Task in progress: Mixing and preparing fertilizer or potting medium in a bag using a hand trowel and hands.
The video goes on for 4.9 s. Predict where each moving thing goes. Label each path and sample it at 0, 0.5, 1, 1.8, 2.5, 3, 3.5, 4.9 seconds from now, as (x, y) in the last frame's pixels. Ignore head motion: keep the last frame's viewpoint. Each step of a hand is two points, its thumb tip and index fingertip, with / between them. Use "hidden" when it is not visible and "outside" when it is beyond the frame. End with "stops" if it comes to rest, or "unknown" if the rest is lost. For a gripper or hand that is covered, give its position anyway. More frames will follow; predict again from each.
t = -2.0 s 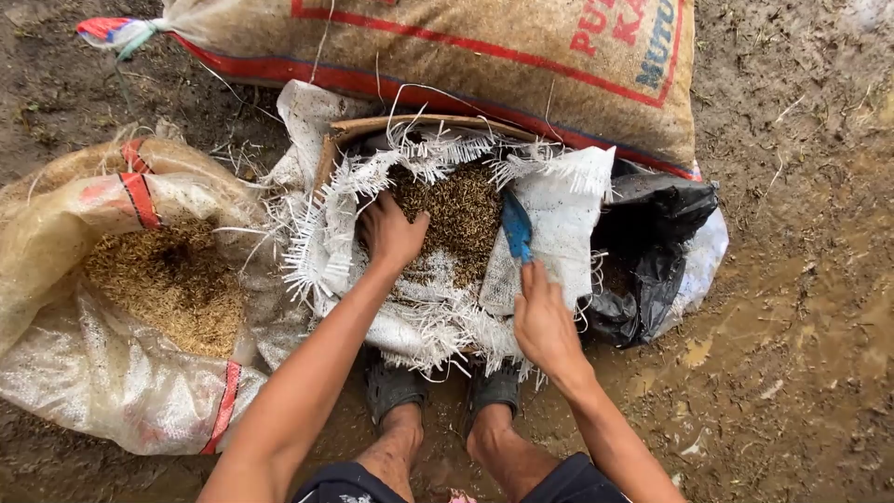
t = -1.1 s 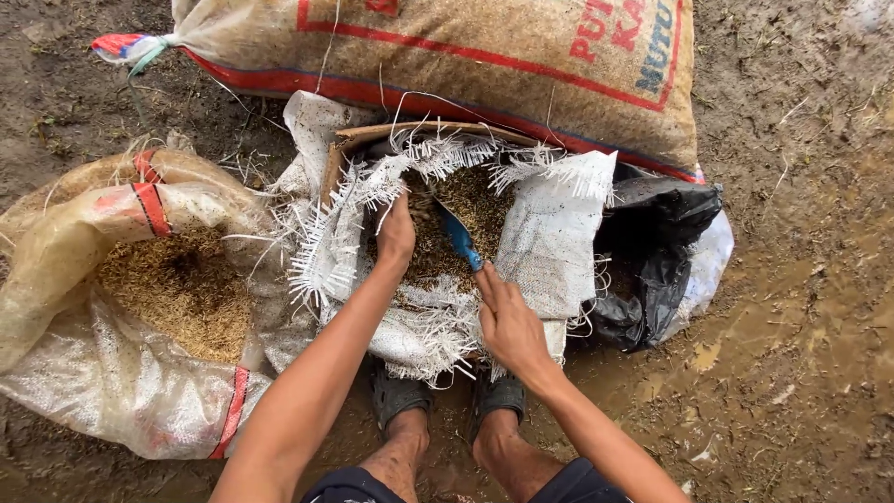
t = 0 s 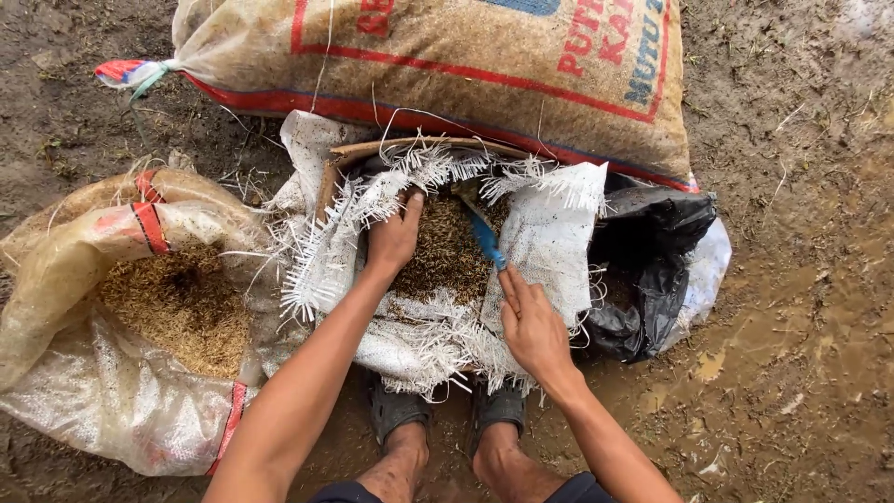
blue hand trowel with wooden handle: (494, 254) (494, 244) (485, 253) (478, 269) (494, 258) (467, 270) (501, 255) (521, 263)
left hand: (414, 204)/(416, 227) (436, 187)/(411, 199) (420, 205)/(411, 218) (425, 203)/(421, 206) (441, 221)/(408, 192) (400, 211)/(404, 222) (424, 195)/(401, 199) (418, 195)/(406, 212)
right hand: (504, 307)/(509, 270) (489, 294)/(502, 259) (495, 308)/(501, 270) (491, 314)/(493, 281) (495, 305)/(508, 275) (480, 322)/(482, 289) (501, 300)/(511, 268) (522, 317)/(533, 279)

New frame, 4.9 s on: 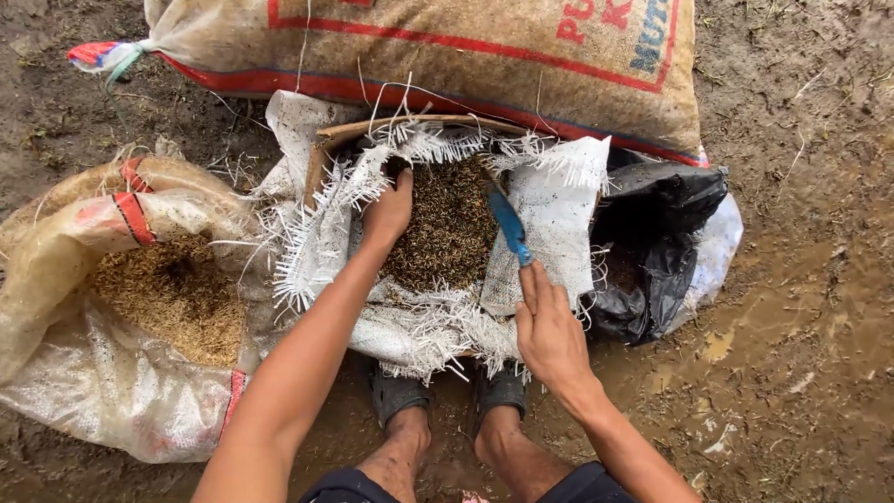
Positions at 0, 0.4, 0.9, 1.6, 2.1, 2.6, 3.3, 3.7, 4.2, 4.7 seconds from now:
blue hand trowel with wooden handle: (520, 249) (500, 228) (486, 252) (485, 230) (497, 212) (510, 233) (487, 245) (514, 243) (490, 240) (470, 260)
left hand: (413, 180)/(403, 198) (453, 173)/(429, 188) (415, 191)/(395, 188) (416, 156)/(419, 185) (445, 166)/(438, 186) (421, 167)/(409, 174) (428, 171)/(434, 191) (411, 226)/(379, 198) (427, 181)/(401, 198) (395, 199)/(396, 205)
right hand: (522, 305)/(533, 265) (497, 276)/(511, 242) (504, 309)/(502, 272) (488, 285)/(495, 246) (485, 260)/(504, 224) (506, 284)/(522, 247) (497, 295)/(506, 259) (514, 303)/(528, 264) (497, 283)/(510, 252) (488, 320)/(490, 285)

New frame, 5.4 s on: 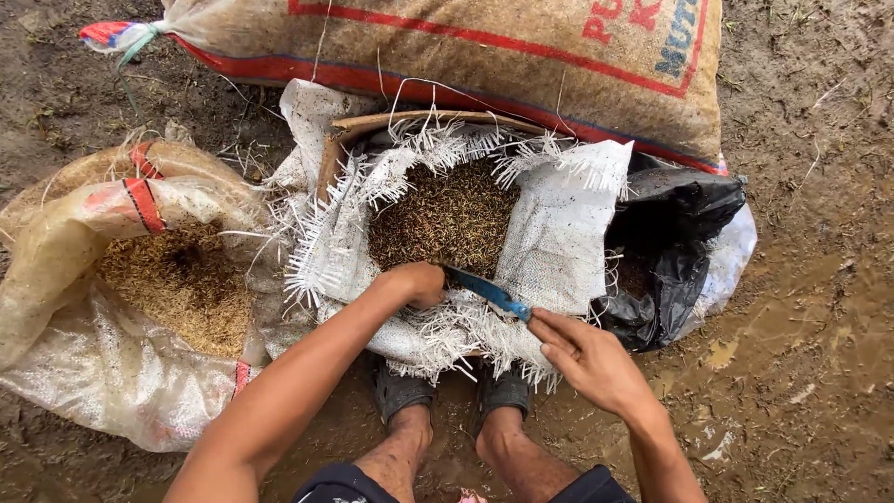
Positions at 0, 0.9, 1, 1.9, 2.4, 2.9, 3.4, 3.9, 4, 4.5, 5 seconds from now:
blue hand trowel with wooden handle: (508, 303) (524, 248) (511, 251) (504, 246) (524, 239) (504, 214) (524, 215) (533, 230) (529, 232) (506, 235) (523, 245)
left hand: (424, 298)/(442, 274) (437, 226)/(410, 192) (440, 222)/(407, 195) (417, 184)/(414, 186) (420, 140)/(410, 135) (443, 150)/(442, 164) (444, 175)/(432, 167) (447, 164)/(443, 164) (442, 185)/(414, 174) (441, 176)/(444, 177) (419, 195)/(390, 194)
right hand: (543, 347)/(537, 313) (524, 290)/(534, 263) (513, 289)/(524, 264) (505, 299)/(517, 261) (525, 295)/(537, 260) (507, 266)/(519, 229) (516, 263)/(532, 230) (529, 279)/(545, 247) (521, 277)/(542, 249) (511, 277)/(521, 251) (515, 303)/(532, 264)

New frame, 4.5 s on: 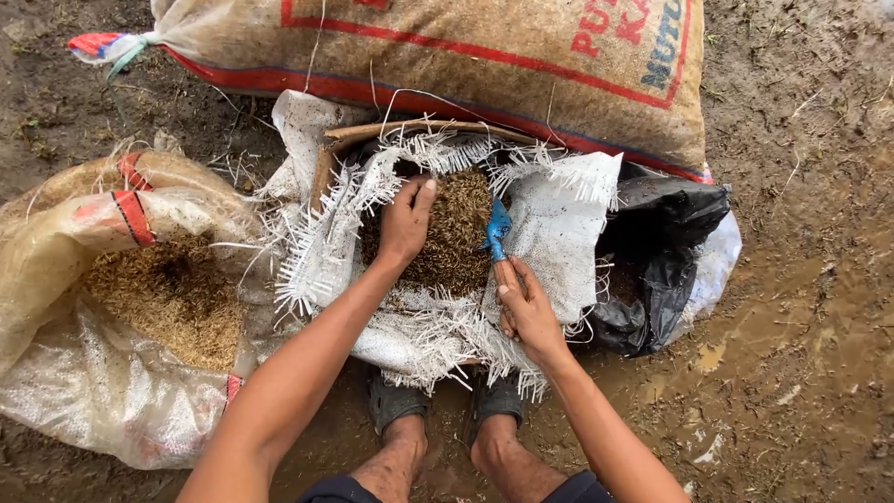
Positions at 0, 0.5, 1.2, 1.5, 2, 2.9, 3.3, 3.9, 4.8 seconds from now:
blue hand trowel with wooden handle: (496, 245) (512, 255) (490, 258) (473, 263) (496, 231) (497, 276) (486, 261) (483, 268) (522, 270)
left hand: (431, 188)/(434, 188) (409, 206)/(381, 205) (433, 198)/(427, 188) (400, 207)/(402, 204) (446, 183)/(416, 190) (438, 214)/(395, 203) (449, 191)/(419, 186) (408, 194)/(407, 194) (467, 282)/(463, 271)
right hand: (501, 287)/(511, 260) (505, 312)/(522, 274) (493, 301)/(501, 274) (473, 322)/(486, 280) (488, 280)/(507, 248) (497, 327)/(511, 294) (496, 302)/(501, 276) (491, 323)/(501, 275) (514, 327)/(534, 287)

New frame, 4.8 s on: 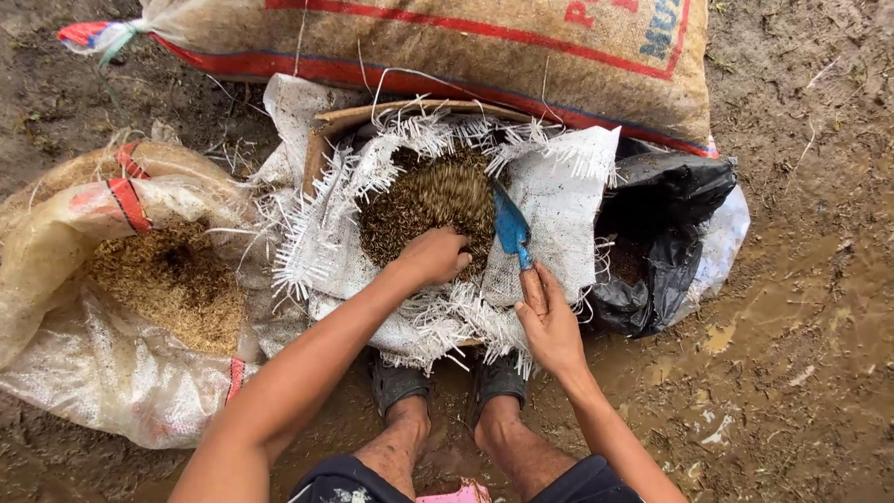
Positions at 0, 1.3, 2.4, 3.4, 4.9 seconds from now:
blue hand trowel with wooden handle: (521, 249) (492, 240) (487, 255) (508, 255) (490, 251)
left hand: (467, 263)/(464, 252) (418, 194)/(420, 190) (423, 189)/(388, 199) (406, 182)/(385, 191) (446, 180)/(401, 186)
right hand: (513, 305)/(534, 265) (492, 289)/(503, 256) (492, 306)/(505, 273) (497, 308)/(521, 271) (502, 289)/(510, 269)

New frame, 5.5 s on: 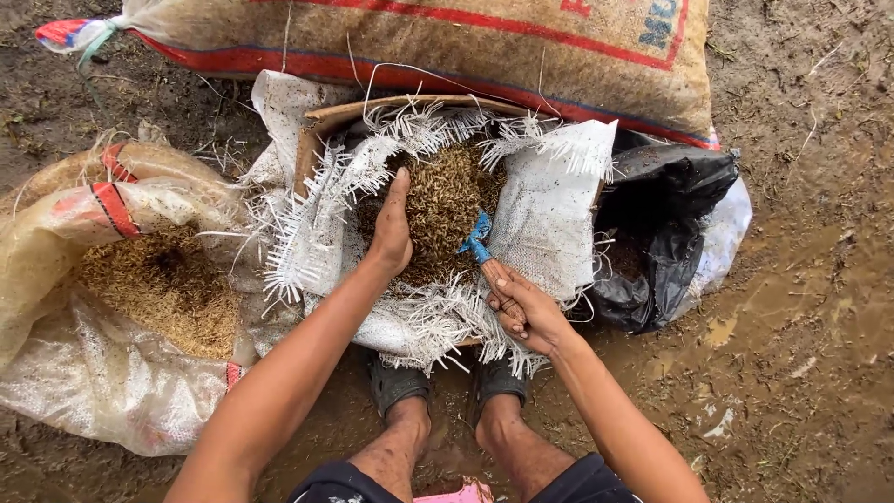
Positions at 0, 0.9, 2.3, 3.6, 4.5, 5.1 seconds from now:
blue hand trowel with wooden handle: (478, 247) (475, 252) (512, 216) (504, 219) (530, 245) (513, 219)
left hand: (398, 175)/(405, 169) (391, 175)/(396, 160) (392, 108)/(394, 121) (412, 148)/(412, 141) (464, 132)/(465, 142) (473, 119)/(473, 132)
right hand: (500, 283)/(491, 266) (499, 295)/(490, 268) (500, 272)/(526, 236) (513, 278)/(525, 235) (537, 303)/(551, 264) (522, 285)/(533, 243)

